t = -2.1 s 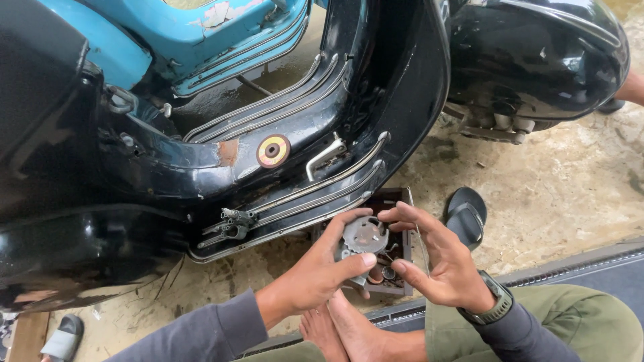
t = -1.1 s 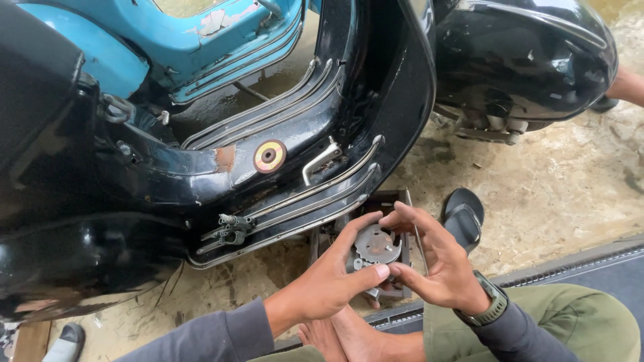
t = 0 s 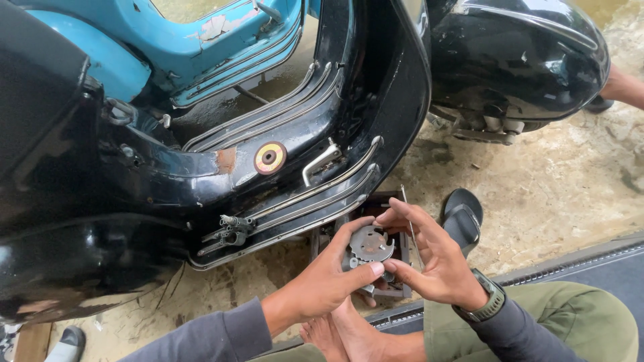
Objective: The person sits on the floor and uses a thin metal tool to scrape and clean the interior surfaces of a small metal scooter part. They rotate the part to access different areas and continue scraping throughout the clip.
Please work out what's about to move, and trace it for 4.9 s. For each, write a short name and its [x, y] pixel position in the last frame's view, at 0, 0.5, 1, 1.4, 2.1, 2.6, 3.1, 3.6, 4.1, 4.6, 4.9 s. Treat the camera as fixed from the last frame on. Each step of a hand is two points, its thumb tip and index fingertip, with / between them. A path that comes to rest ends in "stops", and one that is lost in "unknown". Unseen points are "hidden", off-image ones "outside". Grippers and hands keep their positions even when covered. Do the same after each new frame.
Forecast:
small grey metal gear selector housing: [368, 251] [369, 253] [365, 254] [355, 262] [329, 252] [341, 234] [344, 229] [334, 244] [340, 251] [346, 241] [345, 244]
thin metal scraping rod: [411, 221] [410, 223] [406, 224] [405, 234] [412, 229] [423, 212] [419, 211] [420, 231] [409, 243] stops
left hand: [380, 263]/[376, 218] [381, 266]/[375, 223] [378, 267]/[371, 225] [365, 278]/[356, 231] [339, 263]/[334, 221] [343, 241]/[343, 210] [346, 236]/[348, 207] [328, 244]/[338, 213] [328, 247]/[345, 221] [339, 235]/[354, 209] [339, 242]/[356, 212]
right hand: [388, 260]/[394, 199] [390, 261]/[394, 199] [386, 263]/[391, 201] [390, 271]/[391, 205] [405, 228]/[382, 207] [416, 209]/[396, 190] [409, 211]/[395, 189] [417, 228]/[390, 208] [400, 245]/[396, 241] [397, 238]/[392, 236] [397, 240]/[392, 236]

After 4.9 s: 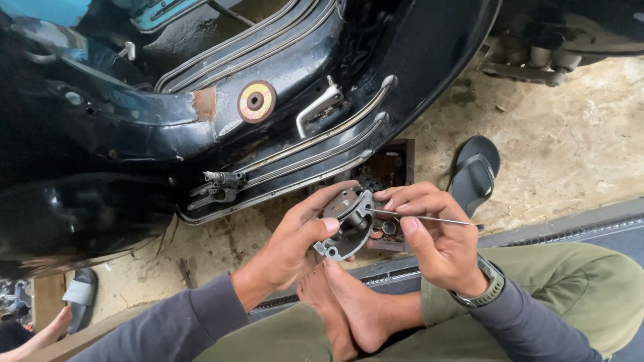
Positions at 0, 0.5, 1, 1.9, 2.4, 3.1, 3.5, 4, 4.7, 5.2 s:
small grey metal gear selector housing: [345, 221] [334, 229] [332, 232] [332, 236] [340, 233] [336, 223] [330, 224] [334, 223] [325, 223] [325, 223]
thin metal scraping rod: [423, 217] [417, 232] [410, 238] [394, 277] [399, 266] [403, 256] [405, 248] [397, 246] [410, 247] [421, 238]
left hand: [338, 223]/[359, 180] [323, 227]/[353, 184] [322, 219]/[343, 200] [323, 223]/[346, 190] [331, 214]/[347, 198] [319, 203]/[318, 214] [313, 203]/[311, 220] [322, 209]/[323, 202] [310, 201]/[307, 217] [318, 210]/[310, 199]
right hand: [408, 218]/[402, 212] [403, 235]/[397, 228] [402, 241]/[394, 232] [374, 279]/[361, 229] [378, 272]/[363, 216] [384, 260]/[370, 206] [382, 255]/[369, 205] [376, 253]/[367, 193] [384, 253]/[374, 198] [409, 239]/[399, 201]

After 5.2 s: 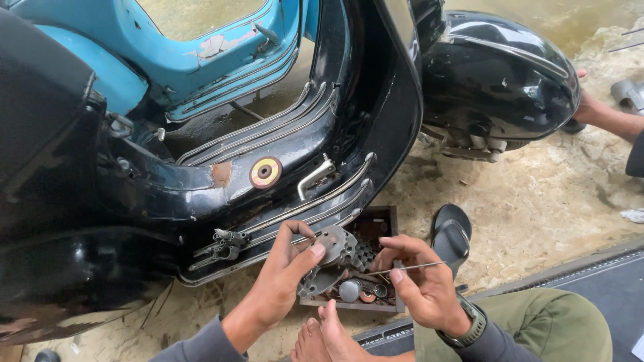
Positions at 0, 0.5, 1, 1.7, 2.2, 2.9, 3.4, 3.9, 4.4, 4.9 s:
small grey metal gear selector housing: [326, 259] [343, 262] [354, 263] [353, 264] [355, 265] [358, 268] [357, 263] [354, 264] stops
thin metal scraping rod: [404, 268] [419, 257] [428, 248] [424, 257] [432, 250] [431, 254] [428, 256] [421, 256] stops
left hand: [320, 246]/[313, 241] [339, 242]/[347, 235] [347, 242]/[353, 232] [346, 244]/[359, 229] [352, 250]/[361, 234] [360, 253]/[363, 234] [359, 248]/[360, 238] [351, 246]/[350, 241] [355, 251]/[354, 239] [351, 256]/[352, 238]
right hand: [394, 268]/[385, 239] [410, 257]/[399, 246] [419, 255]/[409, 247] [414, 257]/[412, 254] [434, 248]/[418, 247] [419, 257]/[417, 252] [414, 259]/[411, 255] [409, 260]/[406, 256] stops

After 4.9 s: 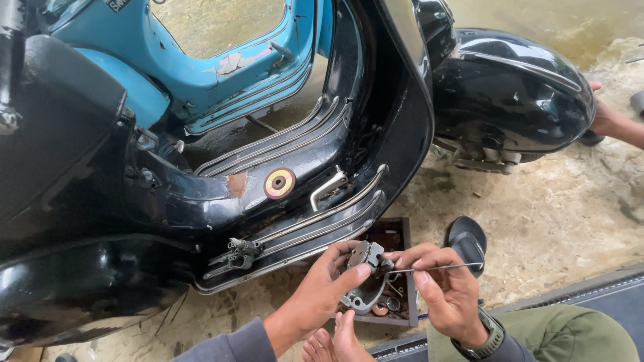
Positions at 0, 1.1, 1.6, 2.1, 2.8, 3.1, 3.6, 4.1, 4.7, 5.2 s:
small grey metal gear selector housing: [364, 277] [376, 270] [369, 271] [364, 271] [364, 271] [364, 271] [364, 269] [360, 270] stops
thin metal scraping rod: [436, 267] [446, 261] [442, 269] [439, 271] [436, 274] [434, 279] [434, 281] [432, 279] [434, 275] [431, 279]
left hand: [365, 266]/[366, 248] [373, 260]/[374, 242] [364, 256]/[372, 240] [353, 255]/[368, 245] [350, 263]/[367, 237] [345, 271]/[369, 235] [353, 263]/[369, 232] [344, 267]/[368, 234] [343, 266]/[361, 236] [342, 267]/[356, 249]
right hand: [420, 273]/[416, 268] [433, 265]/[427, 261] [426, 273]/[422, 268] [424, 275]/[420, 272] [425, 278]/[419, 272] [419, 280]/[413, 274] [418, 282]/[412, 275] [419, 280]/[413, 274] [420, 276]/[415, 270] [416, 281]/[410, 275]

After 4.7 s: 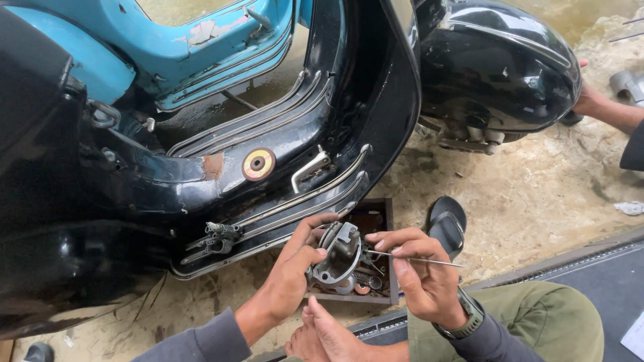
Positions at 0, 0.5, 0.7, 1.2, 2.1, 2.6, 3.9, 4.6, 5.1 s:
thin metal scraping rod: [415, 258] [411, 263] [410, 264] [410, 261] [417, 260] [412, 263] [406, 264] [402, 265] [398, 268]
left hand: [322, 251]/[341, 219] [321, 252]/[336, 233] [321, 251]/[334, 233] [325, 249]/[342, 227] [323, 242]/[346, 221] [314, 239]/[343, 222] [312, 240]/[328, 210] [311, 237]/[339, 216] [307, 245]/[334, 223]
right hand: [400, 260]/[395, 254] [396, 266]/[390, 260] [393, 266]/[388, 260] [395, 262]/[388, 257] [403, 261]/[395, 256] [396, 264]/[388, 259] [392, 266]/[383, 258] [390, 266]/[379, 263] [384, 270]/[377, 264]

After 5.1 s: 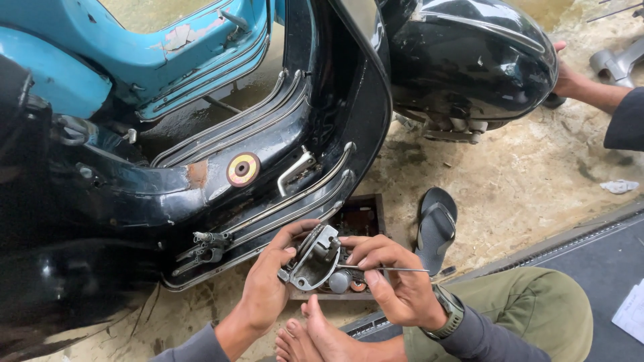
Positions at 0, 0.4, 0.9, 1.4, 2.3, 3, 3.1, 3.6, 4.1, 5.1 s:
small grey metal gear selector housing: [313, 257] [311, 266] [315, 267] [316, 259] [325, 256] [326, 253] [329, 255] [327, 258] [324, 260] [331, 261]
thin metal scraping rod: [383, 268] [382, 275] [389, 270] [388, 245] [398, 248] [401, 245] [404, 244] [405, 247] [400, 250] [407, 252]
left hand: [292, 250]/[319, 226] [289, 261]/[314, 233] [292, 262]/[321, 232] [294, 253]/[323, 225] [301, 245]/[328, 223] [304, 246]/[329, 223] [307, 246]/[331, 223] [304, 250]/[331, 224] [302, 252]/[327, 224] [308, 254]/[329, 222]
right hand: [369, 271]/[362, 266] [368, 278]/[361, 274] [379, 274]/[366, 270] [381, 249]/[372, 246] [385, 251]/[380, 248] [387, 251]/[381, 246] [390, 250]/[384, 245] [392, 254]/[385, 245] [384, 255]/[378, 248] [389, 259]/[385, 252]

